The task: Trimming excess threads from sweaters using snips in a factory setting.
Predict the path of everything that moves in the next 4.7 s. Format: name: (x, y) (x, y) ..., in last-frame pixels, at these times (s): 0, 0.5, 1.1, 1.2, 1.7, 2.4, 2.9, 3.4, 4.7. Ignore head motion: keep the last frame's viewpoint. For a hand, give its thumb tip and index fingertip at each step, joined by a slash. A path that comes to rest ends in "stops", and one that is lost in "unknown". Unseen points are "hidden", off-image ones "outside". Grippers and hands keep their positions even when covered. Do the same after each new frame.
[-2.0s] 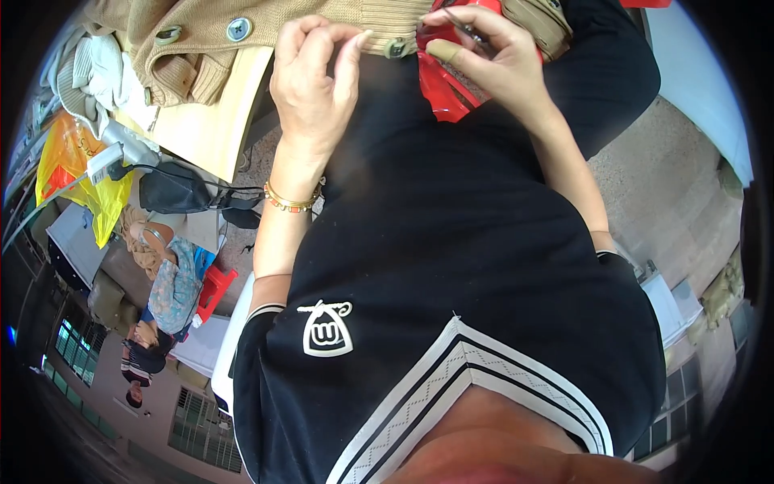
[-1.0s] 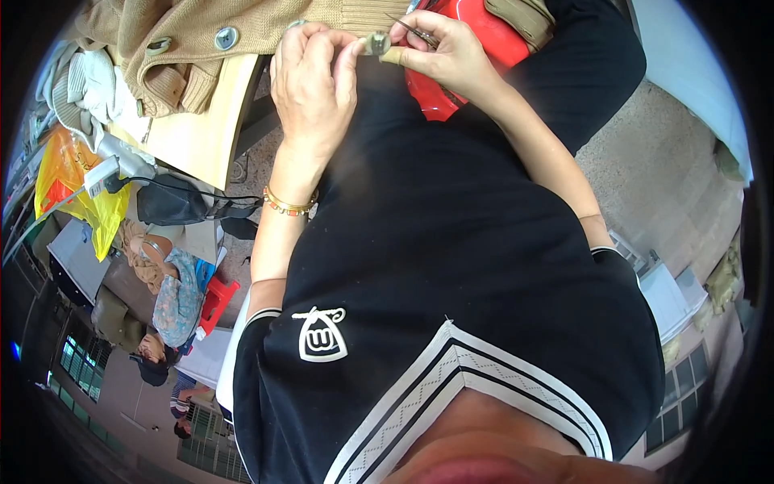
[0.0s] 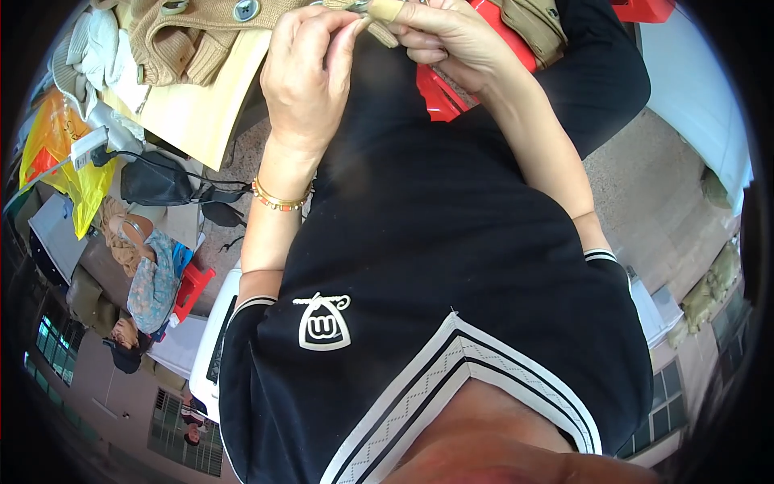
metal thread snips: (420, 4) outside (416, 17) (415, 19) (420, 23) (422, 22) (438, 19) (445, 20) (454, 16)
tan buttoned knit cardigan: (218, 24) (223, 17) (233, 1) (232, 1) outside outside outside outside outside
left hand: (352, 23)/(348, 15) (367, 23)/(358, 13) (357, 39)/(346, 23) (355, 40)/(345, 25) (352, 30)/(344, 24) (363, 35)/(353, 30) (382, 33)/(372, 25) (377, 24)/(369, 17) (370, 20)/(360, 16)
right hand: outside/(382, 27) (399, 5)/(380, 8) (377, 41)/(369, 19) (373, 39)/(364, 18) (381, 41)/(371, 24) (389, 36)/(384, 31) (404, 32)/(400, 29) (414, 25)/(412, 15) (414, 24)/(411, 6)

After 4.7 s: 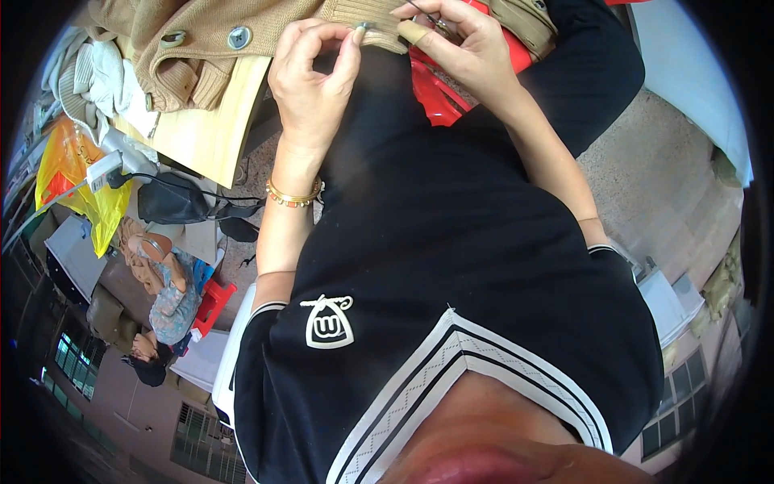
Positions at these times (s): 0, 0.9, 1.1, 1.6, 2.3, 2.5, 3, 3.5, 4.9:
metal thread snips: (435, 21) (394, 34) (395, 30) (391, 23) (393, 20) (412, 32) (387, 23) (381, 33) (370, 47)
tan buttoned knit cardigan: (236, 27) (243, 11) (228, 17) (229, 22) outside outside outside outside outside
left hand: (356, 34)/(347, 31) (342, 33)/(332, 34) (338, 29)/(333, 19) (356, 45)/(347, 22) (349, 36)/(339, 22) (372, 47)/(362, 34) (195, 54)/(142, 32) unknown
right hand: (397, 33)/(392, 16) (400, 50)/(385, 18) (381, 41)/(371, 18) (372, 34)/(360, 25) (379, 30)/(363, 16) (395, 42)/(384, 29) (388, 37)/(376, 24) (371, 45)/(359, 30) (363, 56)/(349, 43)

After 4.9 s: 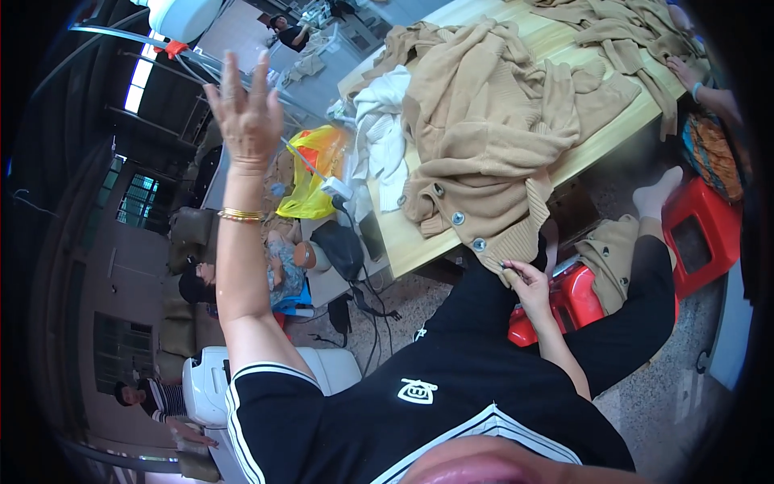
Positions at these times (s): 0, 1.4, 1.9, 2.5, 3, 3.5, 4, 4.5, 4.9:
metal thread snips: (513, 269) (519, 269) (521, 270) (526, 268) stops
tan buttoned knit cardigan: (478, 175) (483, 173) (485, 173) (482, 180) (464, 208) stops
left hand: (280, 89)/(269, 54) (467, 294)/(485, 285) (485, 300)/(501, 290) (485, 263)/(492, 254) (497, 257)/(500, 246) (495, 260)/(496, 254) (499, 262)/(497, 255) (502, 265)/(500, 259) (509, 280)/(500, 262)

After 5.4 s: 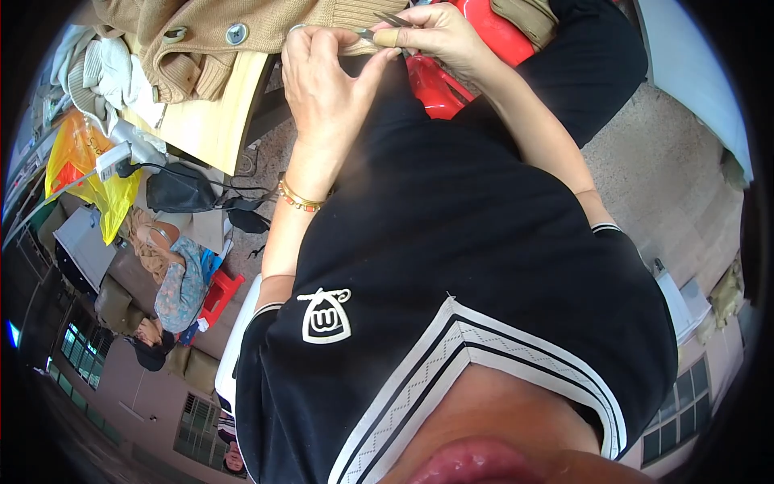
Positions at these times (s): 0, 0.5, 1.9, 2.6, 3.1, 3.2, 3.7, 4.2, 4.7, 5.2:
metal thread snips: (397, 22) (397, 20) (389, 34) (379, 30) stops
left hand: (390, 57)/(347, 43) (379, 49)/(351, 42) (350, 35)/(339, 33) (351, 37)/(342, 37) (350, 34)/(341, 35) (350, 34)/(341, 35) (350, 36)/(341, 37) (346, 35)/(337, 35) (341, 33)/(336, 34) (357, 43)/(347, 43)
right hand: (378, 37)/(367, 37) (379, 35)/(367, 38) (387, 45)/(383, 19) (390, 48)/(392, 22) (386, 52)/(383, 20) (386, 51)/(385, 22) (384, 46)/(393, 31) (382, 47)/(394, 32) (382, 48)/(391, 29) (380, 44)/(389, 27)

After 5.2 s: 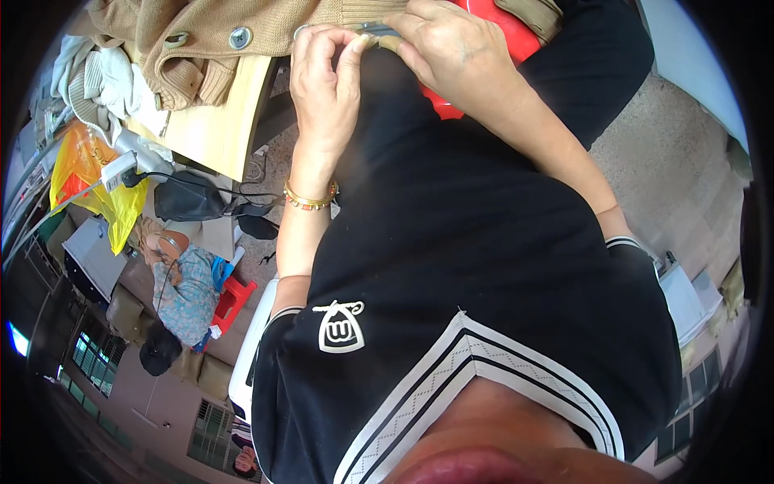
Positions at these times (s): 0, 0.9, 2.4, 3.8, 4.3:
metal thread snips: (380, 29) (410, 38) outside hidden hidden
tan buttoned knit cardigan: (242, 27) (243, 16) outside outside outside
left hand: (363, 40)/(352, 41) (365, 47)/(354, 15) outside (261, 47)/(241, 4) outside
right hand: (387, 40)/(395, 23) (396, 51)/(395, 20) outside outside unknown

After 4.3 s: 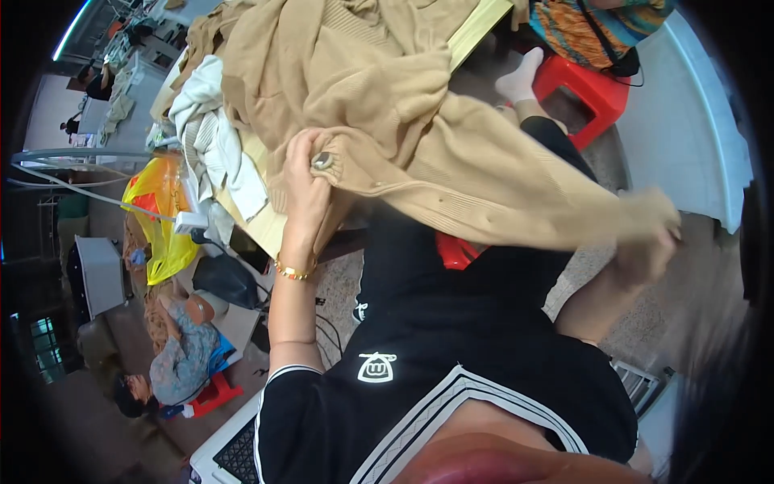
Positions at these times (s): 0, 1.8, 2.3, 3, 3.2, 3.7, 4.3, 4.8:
metal thread snips: hidden (584, 187) (568, 182) (405, 145) (409, 138) (420, 120) (434, 97) (356, 132)
tan buttoned knit cardigan: (417, 151) (471, 166) hidden hidden hidden hidden hidden hidden
tan buttoned knit cardigan: hidden (329, 45) (329, 45) (332, 117) (320, 141) (374, 170) (355, 164) (324, 182)
left hand: (333, 156)/(324, 131) (464, 140)/(478, 123) outside (256, 77)/(273, 67) (199, 125)/(213, 112) (259, 237)/(261, 209) (280, 216)/(272, 194) (276, 221)/(275, 199)
right hand: (646, 221)/(640, 201) (558, 182)/(563, 134) (551, 185)/(550, 161) (384, 157)/(395, 136) (413, 154)/(417, 147) (539, 51)/(528, 53) (412, 105)/(411, 72) (343, 148)/(328, 120)

